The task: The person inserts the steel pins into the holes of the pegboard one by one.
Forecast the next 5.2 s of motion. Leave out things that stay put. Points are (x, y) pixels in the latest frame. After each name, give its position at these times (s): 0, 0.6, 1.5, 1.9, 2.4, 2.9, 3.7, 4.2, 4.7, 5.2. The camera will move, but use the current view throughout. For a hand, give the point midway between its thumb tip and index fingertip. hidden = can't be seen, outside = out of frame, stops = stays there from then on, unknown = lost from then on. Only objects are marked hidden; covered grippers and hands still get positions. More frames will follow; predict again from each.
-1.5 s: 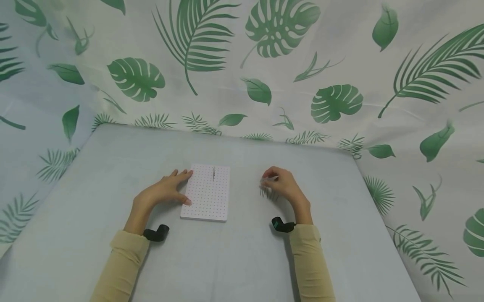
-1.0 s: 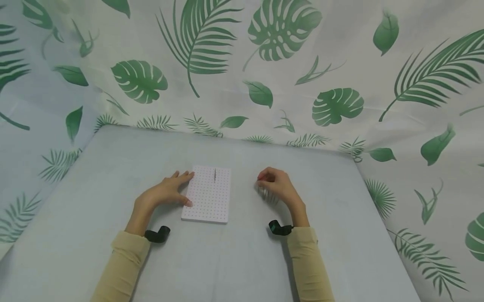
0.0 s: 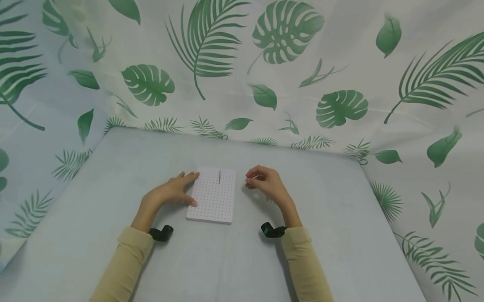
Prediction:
thin steel pin: (246, 182) (235, 180) (222, 181) stops
right hand: (254, 179) (244, 177) (232, 178) (228, 180) (227, 181) (228, 182) (246, 180) (262, 177) (272, 181) (277, 187)

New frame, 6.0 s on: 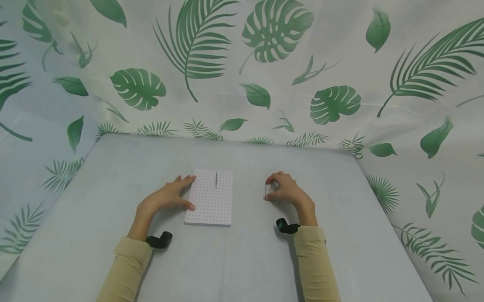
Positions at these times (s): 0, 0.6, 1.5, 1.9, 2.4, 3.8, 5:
thin steel pin: (265, 190) (267, 186) (264, 181) (262, 180) (259, 178) (235, 179) (219, 183)
right hand: (274, 191) (277, 183) (272, 180) (269, 180) (267, 175) (243, 176) (228, 180)

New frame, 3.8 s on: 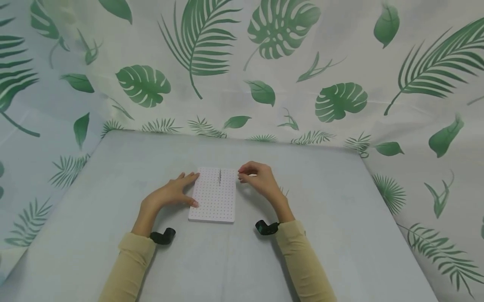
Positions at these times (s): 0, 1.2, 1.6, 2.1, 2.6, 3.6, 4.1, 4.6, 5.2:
thin steel pin: (239, 177) (223, 181) (220, 181) stops
right hand: (247, 174) (232, 177) (228, 179) (227, 180) (226, 182) (232, 183) (245, 182) (260, 184) (275, 187)

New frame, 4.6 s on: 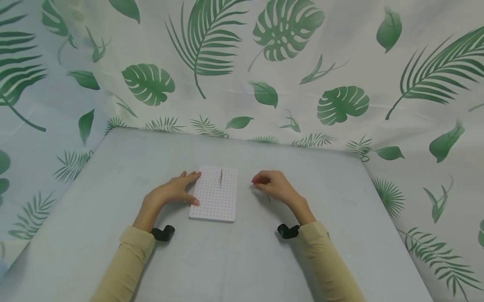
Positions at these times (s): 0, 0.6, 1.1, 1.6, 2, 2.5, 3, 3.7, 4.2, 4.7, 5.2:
thin steel pin: (266, 190) (266, 190) (266, 190) (269, 193) (270, 191) (265, 188) (254, 183) (243, 179) (233, 175) (229, 174) (228, 174)
right hand: (261, 184) (275, 188) (276, 192) (276, 194) (278, 189) (273, 187) (262, 182) (251, 173) (245, 169) (241, 169) (239, 169)

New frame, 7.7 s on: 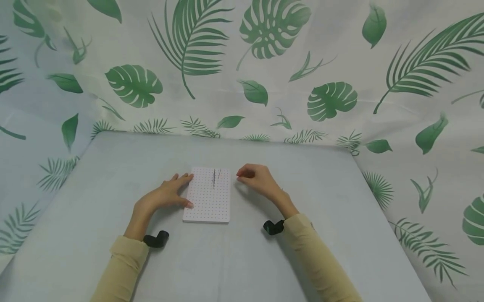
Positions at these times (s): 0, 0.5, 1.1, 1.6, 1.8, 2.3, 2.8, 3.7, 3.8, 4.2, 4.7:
thin steel pin: hidden hidden hidden (269, 189) (269, 188) (270, 190) (269, 187) (263, 184) (260, 183) (255, 182) (249, 182)
right hand: (246, 178) (261, 182) (276, 185) (277, 187) (277, 189) (277, 190) (277, 186) (271, 183) (268, 183) (263, 181) (258, 179)

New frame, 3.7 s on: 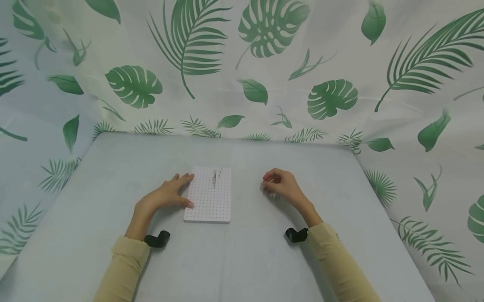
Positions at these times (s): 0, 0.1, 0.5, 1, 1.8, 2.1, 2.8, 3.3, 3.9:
thin steel pin: (263, 184) (261, 183) (255, 182) (249, 181) (234, 179) (230, 177) (222, 176) stops
right hand: (271, 182) (269, 182) (264, 180) (258, 178) (245, 175) (241, 172) (234, 172) (231, 173) (229, 175)

